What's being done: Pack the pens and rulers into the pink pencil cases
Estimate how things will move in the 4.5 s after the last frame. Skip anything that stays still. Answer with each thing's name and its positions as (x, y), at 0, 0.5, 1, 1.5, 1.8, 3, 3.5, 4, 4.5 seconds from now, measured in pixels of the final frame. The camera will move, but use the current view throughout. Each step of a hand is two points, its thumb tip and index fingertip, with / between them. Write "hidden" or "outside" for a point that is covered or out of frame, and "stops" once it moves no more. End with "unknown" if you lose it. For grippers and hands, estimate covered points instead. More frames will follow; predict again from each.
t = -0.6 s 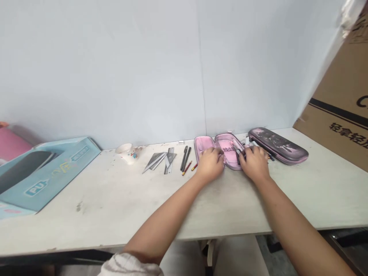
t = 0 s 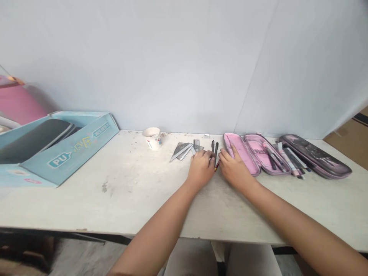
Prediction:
red pencil with yellow end: (229, 157) (230, 153) (235, 155) (240, 150) (242, 149) (235, 172) (228, 166) (225, 160) (222, 156)
small white pencil sharpener: (207, 135) (207, 135) (207, 135) (212, 134) (216, 134) (229, 169) (222, 162) (218, 158) (214, 154)
left hand: (213, 158)/(215, 158) (218, 155)/(222, 161) (215, 149)/(214, 154) (207, 137)/(208, 133) (217, 135)/(219, 129) (232, 173)/(233, 170) (229, 166)/(227, 165) (226, 161)/(222, 160) (222, 157)/(219, 156)
right hand: (221, 166)/(218, 163) (237, 151)/(237, 151) (240, 157)/(236, 156) (246, 152)/(241, 150) (248, 153)/(242, 150) (236, 169)/(241, 182) (232, 168)/(233, 175) (231, 165)/(230, 169) (227, 161)/(226, 164)

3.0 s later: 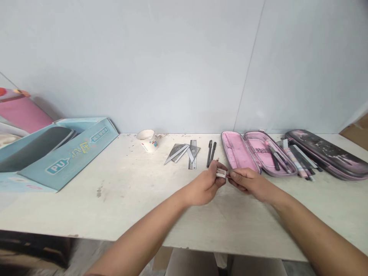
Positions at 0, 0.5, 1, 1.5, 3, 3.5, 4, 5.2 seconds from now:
red pencil with yellow end: (229, 176) (222, 169) (219, 162) (215, 158) (217, 159) (224, 155) (260, 146) (270, 167)
small white pencil sharpener: (221, 173) (213, 166) (209, 162) (205, 158) (198, 155) (200, 155) (240, 145) (124, 146)
left hand: (224, 178)/(226, 175) (220, 170)/(219, 169) (217, 165)/(214, 163) (212, 161)/(211, 159) (205, 155)/(203, 153) (209, 156)/(205, 154) (250, 148)/(242, 146) (130, 146)/(131, 146)
right hand: (229, 173)/(235, 188) (225, 172)/(227, 180) (224, 169)/(224, 172) (219, 164)/(219, 168) (218, 162)/(217, 162) (222, 158)/(215, 145) (263, 149)/(255, 134) (156, 145)/(155, 142)

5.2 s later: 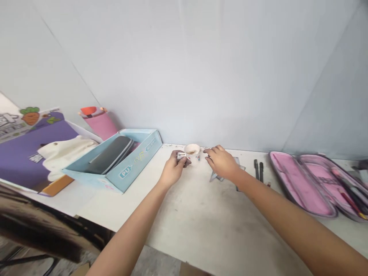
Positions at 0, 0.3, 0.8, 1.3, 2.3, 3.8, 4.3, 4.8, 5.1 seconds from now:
red pencil with yellow end: (269, 185) (269, 185) (269, 185) (269, 185) hidden (354, 184) (360, 191) (367, 198) (367, 198)
small white pencil sharpener: (181, 156) (176, 140) (186, 148) (211, 145) (312, 151) hidden (321, 156) stops
black capped pen: (262, 172) (262, 172) (262, 172) (262, 172) (262, 172) (262, 172) (262, 172) (264, 172) (263, 161)
left hand: (187, 157)/(185, 156) (178, 143)/(180, 141) (185, 150)/(187, 147) (214, 148)/(218, 142) (309, 147)/(305, 146) (363, 202)/(348, 190) (311, 185)/(303, 177) (248, 176)/(248, 172) (247, 177)/(249, 165)
right hand: (208, 158)/(205, 153) (194, 156)/(195, 155) (197, 156)/(196, 156) (216, 150)/(214, 145) (323, 150)/(318, 147) (367, 184)/(367, 185) (345, 187)/(342, 186) (258, 171)/(261, 168) (269, 171)/(271, 169)

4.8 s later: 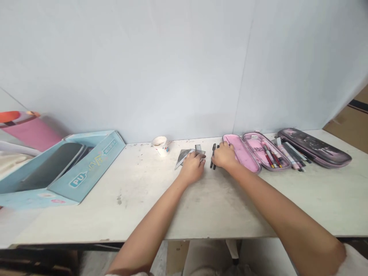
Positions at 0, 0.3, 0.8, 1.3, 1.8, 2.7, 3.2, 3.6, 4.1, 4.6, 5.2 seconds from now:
black capped pen: (217, 155) (215, 144) (230, 157) (227, 157) (228, 159) (230, 156) (258, 145) (260, 149) stops
black capped pen: (213, 156) (213, 156) (213, 156) (213, 156) (213, 156) (213, 156) (213, 156) (213, 156) (250, 137) (257, 146) (258, 152)
left hand: (204, 161)/(205, 157) (201, 161)/(203, 152) (226, 162)/(223, 160) (229, 163)/(228, 162) (218, 166)/(221, 150) (221, 154)/(223, 155) (217, 155)/(214, 149) (214, 158)/(208, 157) (247, 149)/(249, 156) (258, 156)/(256, 151) (185, 159)/(175, 158)
right hand: (213, 155)/(217, 153) (218, 153)/(221, 151) (239, 157)/(235, 157) (239, 160)/(235, 159) (246, 159)/(238, 156) (244, 158)/(239, 158) (267, 149)/(268, 146) (249, 154)/(247, 152) (254, 148)/(249, 149) (265, 151)/(268, 149) (217, 160)/(217, 159)

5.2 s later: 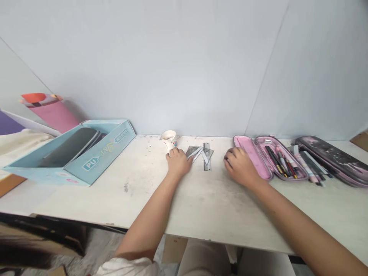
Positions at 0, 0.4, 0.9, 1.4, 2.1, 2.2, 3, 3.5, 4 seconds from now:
long clear set square: (193, 152) (190, 151) (245, 142) (250, 152) (249, 157) stops
clear straight ruler: (207, 156) (207, 156) (207, 156) (207, 156) (207, 156) (207, 156) (209, 151) (252, 144) (255, 150)
small clear set square: (208, 154) (208, 154) (208, 154) (208, 154) (207, 154) (207, 155) (226, 150) stops
left hand: (192, 156)/(182, 153) (190, 159)/(185, 159) (242, 161)/(243, 146) (251, 165)/(249, 158) (205, 163)/(203, 158) (206, 163)/(203, 158) (211, 162)/(214, 153) (248, 169)/(252, 155) (223, 158)/(225, 154)
right hand: (226, 161)/(226, 159) (202, 162)/(203, 162) (247, 148)/(242, 144) (256, 157)/(255, 158) (206, 157)/(208, 154) (207, 157)/(210, 156) (210, 154)/(209, 150) (255, 153)/(251, 143) (254, 158)/(247, 154)

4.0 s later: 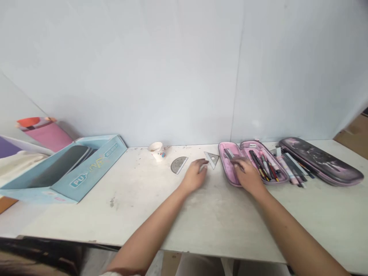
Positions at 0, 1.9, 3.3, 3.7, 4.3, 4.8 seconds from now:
pink pencil case with rabbit lid: (253, 163) (253, 163) (244, 162) (216, 175) (224, 171) (206, 161)
clear protractor: (179, 165) (230, 157) (233, 166) (233, 166) hidden hidden
small clear set square: (212, 159) (214, 158) (236, 168) (236, 168) hidden hidden
left hand: (206, 167)/(209, 162) (210, 148)/(213, 149) (217, 168)/(224, 164) (215, 197)/(217, 190) (235, 169)/(233, 155) (208, 148)/(202, 153)
right hand: (236, 165)/(230, 162) (227, 161)/(224, 156) (264, 154)/(259, 152) (243, 160)/(240, 160) (246, 152)/(240, 157) (239, 159)/(231, 160)

